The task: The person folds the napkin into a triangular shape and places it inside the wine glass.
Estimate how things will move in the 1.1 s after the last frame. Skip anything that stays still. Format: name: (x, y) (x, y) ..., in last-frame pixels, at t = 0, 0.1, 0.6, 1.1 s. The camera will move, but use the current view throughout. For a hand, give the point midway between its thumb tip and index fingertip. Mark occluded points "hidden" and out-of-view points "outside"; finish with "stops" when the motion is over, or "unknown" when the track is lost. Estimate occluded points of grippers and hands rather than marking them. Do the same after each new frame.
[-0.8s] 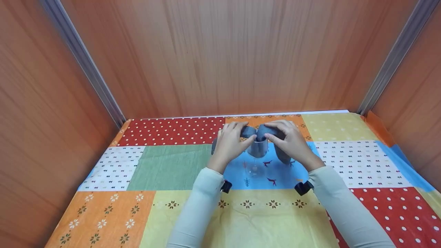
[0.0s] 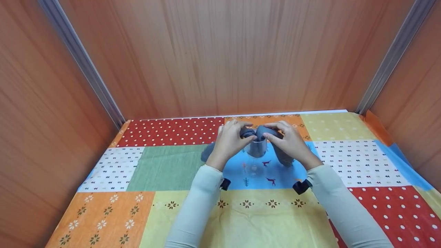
left hand: (251, 131) (250, 130) (243, 130) (239, 130)

